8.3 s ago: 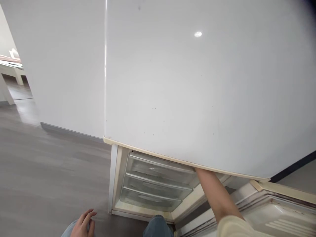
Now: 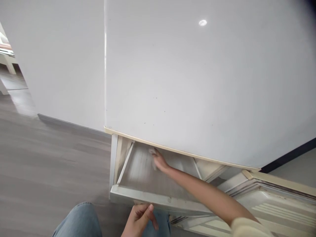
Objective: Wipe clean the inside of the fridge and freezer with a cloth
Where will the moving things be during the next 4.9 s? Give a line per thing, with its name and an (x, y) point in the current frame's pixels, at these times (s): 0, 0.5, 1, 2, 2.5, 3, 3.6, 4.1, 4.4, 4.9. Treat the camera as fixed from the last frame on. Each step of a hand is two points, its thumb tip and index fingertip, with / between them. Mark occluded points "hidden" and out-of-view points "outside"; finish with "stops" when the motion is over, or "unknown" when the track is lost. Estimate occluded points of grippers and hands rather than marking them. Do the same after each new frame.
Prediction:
light gray cleaning cloth: (153, 157) (154, 156) (156, 155) (155, 173) (164, 167) (172, 162) (171, 192) (175, 194) (177, 195) (163, 180)

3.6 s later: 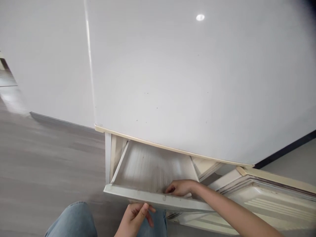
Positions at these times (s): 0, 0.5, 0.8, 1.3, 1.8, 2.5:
light gray cleaning cloth: (167, 190) (170, 191) (172, 192) (158, 178) (141, 196) (206, 204)
left hand: (148, 201)/(155, 215) (148, 201)/(152, 221) (148, 199)/(150, 221) (147, 196)/(150, 216) (149, 199)/(148, 220) (151, 191)/(154, 202)
right hand: (169, 200)/(165, 201) (129, 189)/(131, 201) (167, 193)/(168, 197) (158, 170)/(154, 175) (147, 201)/(143, 180) (202, 220)/(209, 210)

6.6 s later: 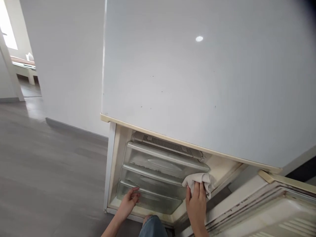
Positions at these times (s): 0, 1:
light gray cleaning cloth: (198, 182) (200, 202)
left hand: (140, 196)/(139, 189) (146, 181)/(146, 177)
right hand: (187, 189)/(195, 180) (210, 198)/(204, 198)

